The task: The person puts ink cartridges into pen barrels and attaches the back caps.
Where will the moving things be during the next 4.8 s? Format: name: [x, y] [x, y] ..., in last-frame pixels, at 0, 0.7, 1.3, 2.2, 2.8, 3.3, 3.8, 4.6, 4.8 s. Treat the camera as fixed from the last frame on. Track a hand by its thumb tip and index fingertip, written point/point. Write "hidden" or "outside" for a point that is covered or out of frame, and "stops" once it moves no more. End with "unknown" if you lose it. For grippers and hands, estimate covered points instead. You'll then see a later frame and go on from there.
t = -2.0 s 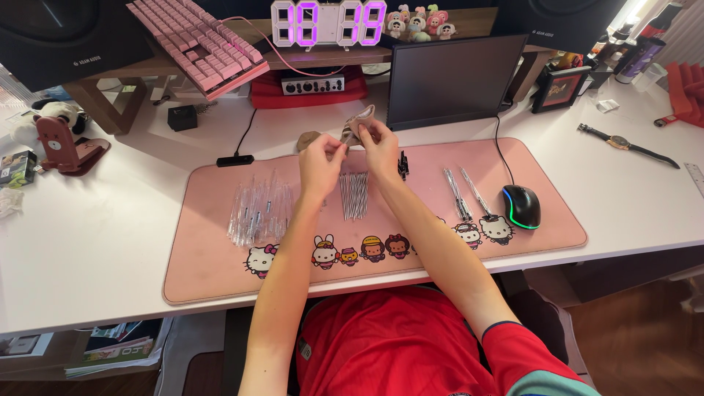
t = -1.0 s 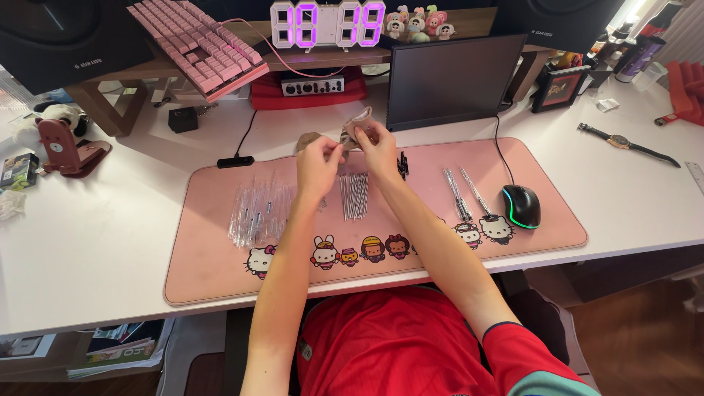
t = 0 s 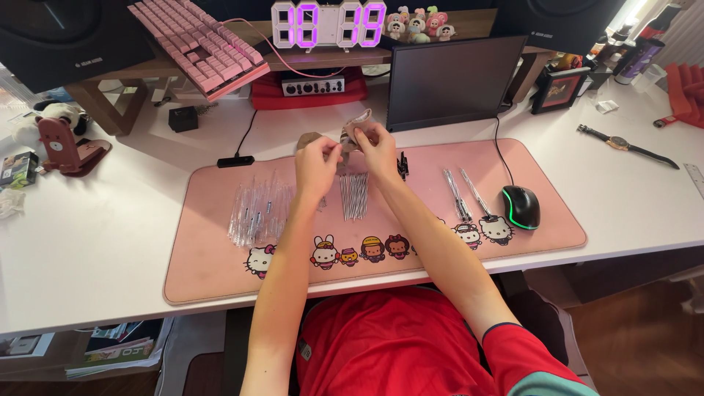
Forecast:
brown sock-like cloth: [348, 134] [347, 135] [347, 135] [347, 135] [349, 136] [348, 133] [335, 134] [327, 138] [327, 138]
clear pen barrel: [342, 146] [345, 146] [344, 144] [344, 143] [344, 144] [344, 140] [309, 116] [288, 117] [280, 118]
left hand: [341, 148]/[341, 151] [345, 149]/[343, 149] [345, 145]/[344, 147] [342, 145]/[341, 146] [343, 146]/[342, 148] [340, 141]/[341, 142] [304, 127]/[306, 129] [285, 129]/[287, 121] [277, 131]/[277, 121]
right hand: [354, 127]/[357, 129] [355, 126]/[358, 128] [357, 125]/[359, 127] [357, 125]/[359, 124] [359, 125]/[361, 129] [356, 119]/[359, 124] [347, 112]/[343, 106] [310, 183]/[309, 179] [309, 195]/[307, 195]

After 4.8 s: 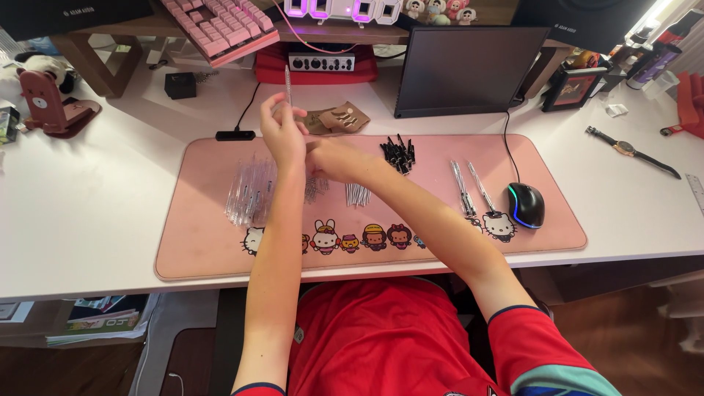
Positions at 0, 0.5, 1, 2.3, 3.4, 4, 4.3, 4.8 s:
clear pen barrel: [288, 93] [291, 94] [294, 98] [293, 94] [290, 95] [293, 94] [323, 103] [330, 113]
left hand: [285, 107]/[285, 97] [287, 107]/[285, 97] [291, 107]/[288, 99] [288, 106]/[285, 100] [288, 106]/[284, 100] [289, 104]/[288, 97] [323, 109]/[329, 99] [328, 110]/[325, 109]
right hand: [312, 177]/[309, 177] [315, 175]/[314, 171] [319, 176]/[320, 171] [315, 174]/[313, 168] [313, 164]/[315, 157] [340, 139]/[327, 124] [376, 119]/[366, 108] [391, 111]/[391, 110]

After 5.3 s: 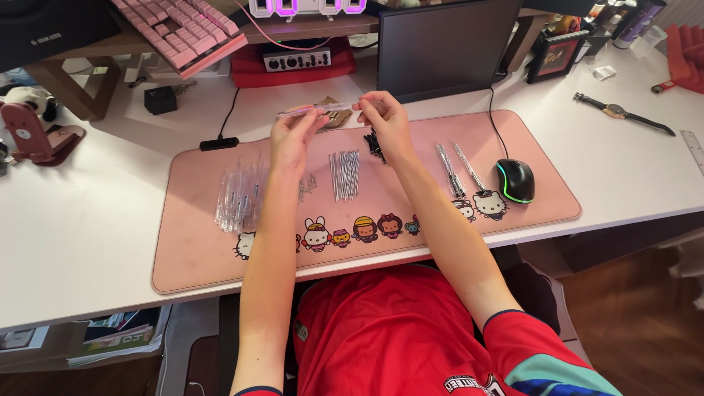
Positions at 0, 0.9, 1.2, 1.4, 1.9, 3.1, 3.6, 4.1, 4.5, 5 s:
clear pen barrel: [317, 109] [317, 112] [319, 111] [319, 111] [319, 111] [334, 111] [343, 108] [366, 122] [366, 122] [366, 134]
left hand: [315, 109]/[312, 106] [318, 111]/[316, 107] [321, 113]/[318, 106] [319, 113]/[317, 106] [319, 113]/[316, 105] [325, 114]/[322, 109] [319, 113]/[326, 109] [352, 141]/[360, 134] [353, 140]/[360, 136] [364, 164]/[365, 153]
right hand: [363, 101]/[361, 98] [361, 105]/[357, 102] [361, 106]/[357, 103] [360, 106]/[355, 102] [360, 107]/[353, 101] [358, 106]/[356, 100] [374, 96]/[371, 91] [387, 87]/[380, 81] [387, 87]/[381, 82] [371, 105]/[369, 95]

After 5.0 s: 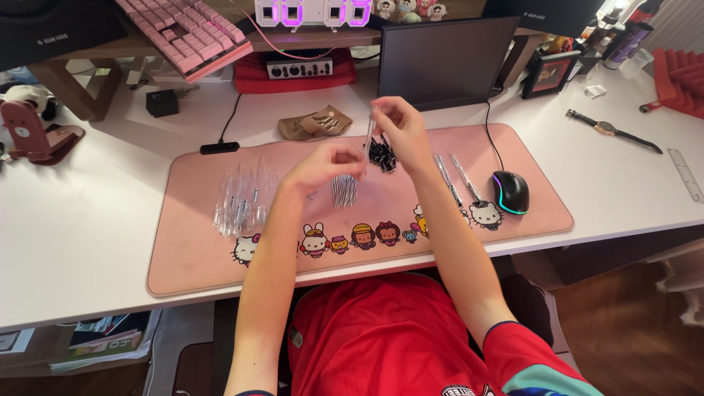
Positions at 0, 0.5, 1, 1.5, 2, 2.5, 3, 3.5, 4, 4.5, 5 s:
brown sock-like cloth: [316, 124] [316, 124] [316, 124] [316, 124] [316, 124] [296, 119] [301, 117] [309, 108] [315, 105] [320, 110] [321, 105]
clear pen barrel: [368, 141] [371, 208] [363, 215] stops
thin white ink cartridge: hidden hidden hidden hidden hidden hidden [330, 187] [331, 158] [330, 138] [326, 109] [340, 104]
left hand: [365, 170]/[366, 159] [350, 173]/[353, 178] [323, 123]/[324, 130] [326, 168]/[327, 172] [333, 171]/[324, 167] [332, 172]/[325, 166] [329, 170]/[320, 165] [327, 137]/[322, 143] [318, 124]/[317, 129] [323, 116]/[319, 117] [332, 129]/[327, 128]
right hand: [374, 112]/[373, 103] [388, 201]/[385, 195] [387, 206]/[387, 197] [362, 167]/[363, 168] [351, 147]/[354, 147] [323, 126]/[322, 118] [346, 110]/[346, 106] [343, 114]/[339, 114] [326, 134]/[325, 132] [333, 118]/[338, 123] [334, 110]/[333, 114]

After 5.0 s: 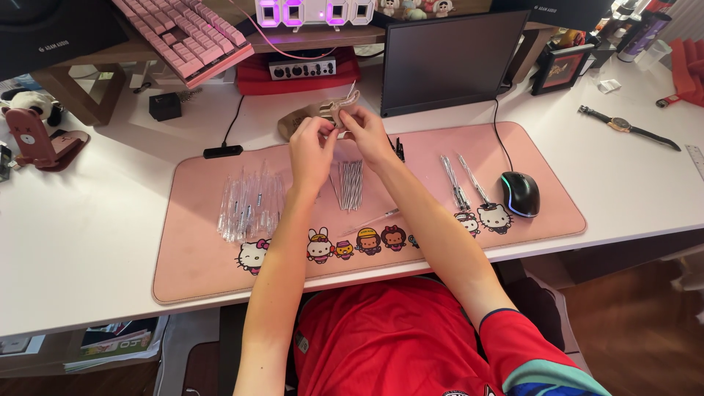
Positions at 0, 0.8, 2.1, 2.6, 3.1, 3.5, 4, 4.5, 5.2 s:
thin white ink cartridge: [344, 105] [346, 112] [341, 129] [342, 130] stops
left hand: [336, 131]/[331, 129] [336, 134]/[335, 132] [335, 137]/[335, 137] [339, 139]/[338, 139] [341, 140]/[340, 140] [343, 141]/[339, 142] [345, 142]/[341, 143] stops
right hand: [338, 111]/[337, 114] [343, 111]/[341, 123] [346, 109]/[345, 118] [353, 106]/[351, 118] [353, 106]/[351, 115] [348, 111]/[347, 121] [345, 111]/[345, 122] [346, 110]/[346, 122] [355, 108]/[354, 121]

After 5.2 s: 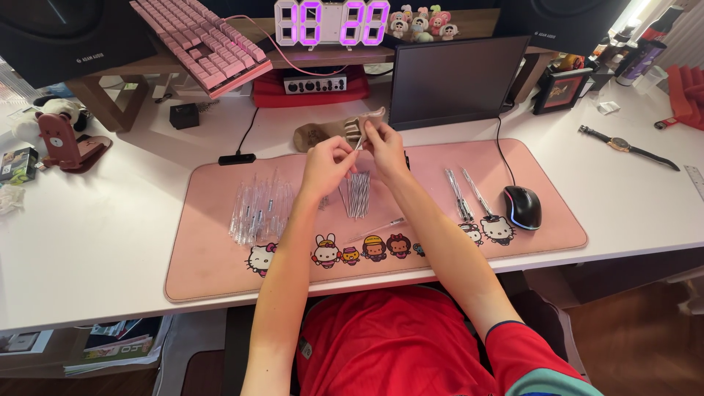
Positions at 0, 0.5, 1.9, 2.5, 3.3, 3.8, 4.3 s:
thin white ink cartridge: [357, 145] [355, 144] [354, 155] [336, 127] [334, 134] [344, 132] [349, 145]
left hand: [357, 155]/[355, 158] [355, 154]/[353, 155] [349, 151]/[369, 153] [343, 130]/[351, 127] [341, 134]/[335, 134] [352, 147]/[339, 132] [352, 150]/[345, 144]
right hand: [366, 122]/[364, 134] [361, 123]/[359, 134] [365, 124]/[361, 136] [366, 122]/[364, 130] [355, 126]/[355, 135] [348, 133]/[350, 140] [358, 126]/[357, 135]

